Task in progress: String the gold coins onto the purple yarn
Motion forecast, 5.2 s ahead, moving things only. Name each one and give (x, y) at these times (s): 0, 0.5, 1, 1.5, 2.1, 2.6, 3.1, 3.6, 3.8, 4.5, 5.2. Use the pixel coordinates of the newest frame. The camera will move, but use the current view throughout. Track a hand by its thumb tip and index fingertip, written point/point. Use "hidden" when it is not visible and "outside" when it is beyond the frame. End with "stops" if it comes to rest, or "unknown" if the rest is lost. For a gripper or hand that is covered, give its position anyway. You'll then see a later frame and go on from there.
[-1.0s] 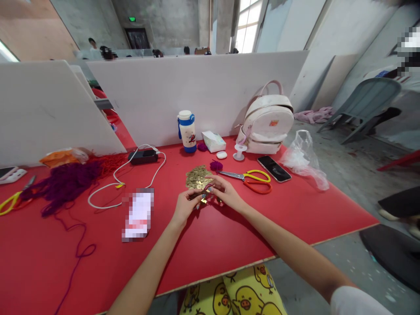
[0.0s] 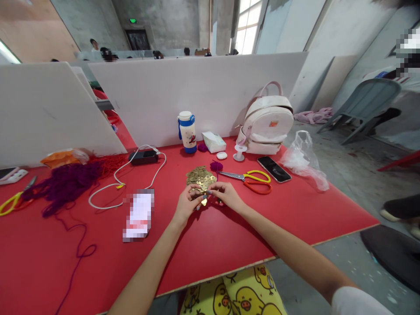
purple yarn strand: (209, 193) (208, 194) (208, 195) (208, 195) (208, 194) (208, 194) (208, 193) (208, 194) (207, 195) (213, 192) (230, 185)
right hand: (208, 191)/(207, 192) (207, 192)/(207, 192) (208, 191)/(206, 192) (207, 194)/(204, 192) (210, 191)/(206, 189) (211, 190)/(206, 191) (211, 190)/(207, 191) (210, 192)/(205, 193) (209, 193)/(202, 193) (215, 181)/(214, 185) (254, 160)/(251, 161)

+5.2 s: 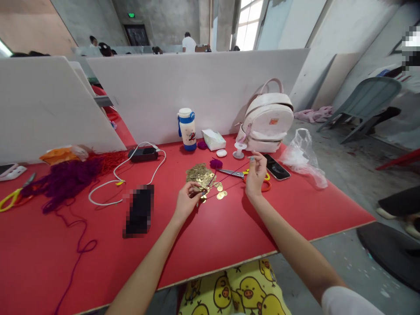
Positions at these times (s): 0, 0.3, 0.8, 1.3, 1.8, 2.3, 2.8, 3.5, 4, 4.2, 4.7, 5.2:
purple yarn strand: (229, 182) (210, 196) (210, 186) (212, 180) (214, 193) (203, 183) (217, 178) (228, 188) (237, 199) (235, 202) (253, 200) (253, 200)
small bunch of gold coins: (203, 195) (202, 196) (199, 192) (197, 191) (206, 203) (199, 200) (207, 204) (209, 204) (219, 211) (217, 213) (217, 215) (214, 216)
left hand: (205, 194)/(200, 187) (206, 193)/(201, 186) (202, 189)/(196, 185) (200, 186)/(199, 186) (210, 197)/(217, 198) (200, 194)/(203, 207) (200, 193)/(211, 188) (214, 203)/(212, 199) (213, 216)/(223, 207) (204, 215)/(210, 207) (212, 217)/(208, 218) (202, 219)/(204, 217)
right hand: (254, 158)/(251, 158) (212, 187)/(206, 174) (215, 179)/(215, 190) (224, 171)/(226, 182) (214, 181)/(219, 193) (204, 171)/(213, 178) (222, 165)/(229, 174) (235, 177)/(242, 187) (246, 193)/(249, 204) (242, 198)/(236, 190) (221, 213)/(222, 212) (220, 217)/(218, 212)

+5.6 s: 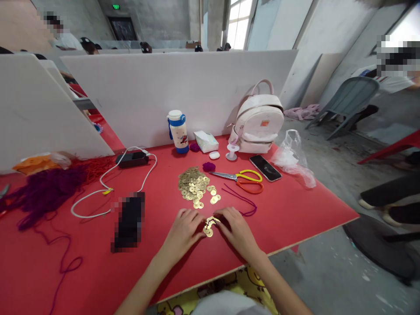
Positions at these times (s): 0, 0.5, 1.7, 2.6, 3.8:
purple yarn strand: (247, 205) (246, 206) (228, 226) (230, 216) (223, 222)
left hand: (207, 233)/(206, 224) (221, 237)/(213, 218) (217, 233)/(214, 218) (202, 209)/(204, 210) (201, 209)/(202, 216)
right hand: (217, 221)/(215, 217) (224, 222)/(218, 219) (236, 232)/(230, 229) (241, 215)/(233, 209) (248, 211)/(240, 209)

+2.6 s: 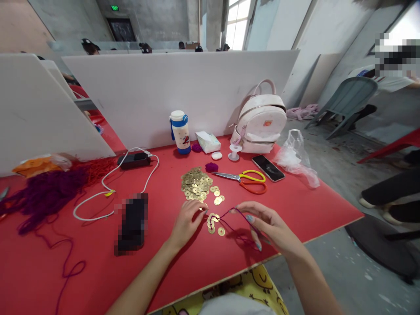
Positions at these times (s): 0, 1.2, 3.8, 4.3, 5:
purple yarn strand: (235, 217) (228, 222) (258, 214) stops
left hand: (206, 210)/(209, 211) (206, 210)/(207, 217) (214, 232)/(217, 229) stops
right hand: (247, 216)/(238, 210) (253, 212)/(245, 210) (218, 216)/(215, 220) (219, 216)/(218, 219) (215, 224)/(213, 225)

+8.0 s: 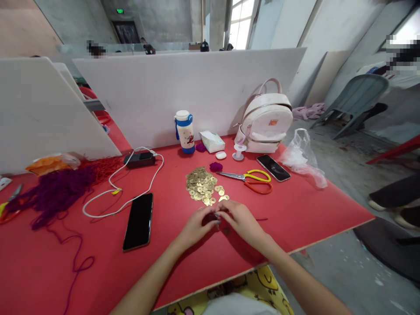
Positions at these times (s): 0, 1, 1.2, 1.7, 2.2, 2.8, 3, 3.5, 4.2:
purple yarn strand: (222, 219) (233, 232) (219, 216) (218, 219) (220, 218) (214, 214) (214, 215) (213, 219) (216, 214)
small bunch of gold coins: (215, 222) (212, 221) (211, 221) (212, 224) (213, 228) (206, 221) (206, 222) (205, 219) (208, 221)
left hand: (218, 221)/(220, 218) (215, 217)/(216, 222) (214, 217)/(217, 221) (217, 219)/(216, 225) (218, 221)/(218, 227) (210, 209)/(207, 222) (211, 209)/(207, 222) (209, 206)/(205, 219) (214, 211)/(210, 223)
right hand: (219, 211)/(217, 214) (219, 208)/(218, 207) (213, 221)/(215, 211) (217, 215)/(222, 221) (219, 211)/(227, 222) (218, 214)/(215, 209) (216, 216)/(215, 219) (215, 217)/(215, 217) (217, 223)/(214, 227)

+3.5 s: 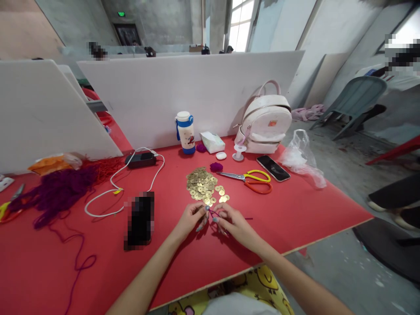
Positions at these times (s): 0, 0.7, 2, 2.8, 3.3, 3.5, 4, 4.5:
purple yarn strand: (214, 218) (216, 214) (223, 213) (216, 212) (211, 209) (211, 210) (215, 210) (216, 206)
small bunch of gold coins: (205, 218) (209, 221) (205, 215) (202, 211) (200, 210) (200, 210) (212, 216) (212, 217)
left hand: (210, 206)/(206, 218) (215, 210)/(210, 222) (208, 207)/(208, 217) (204, 202)/(206, 214) (204, 203)/(205, 212) (204, 203)/(205, 212) (211, 210)/(215, 217) (215, 210)/(216, 219)
right hand: (216, 216)/(215, 216) (218, 222)/(214, 226) (239, 208)/(232, 218) (237, 207)/(232, 195) (206, 223)/(203, 215) (207, 222)/(206, 228) (218, 198)/(219, 211) (222, 194)/(222, 205)

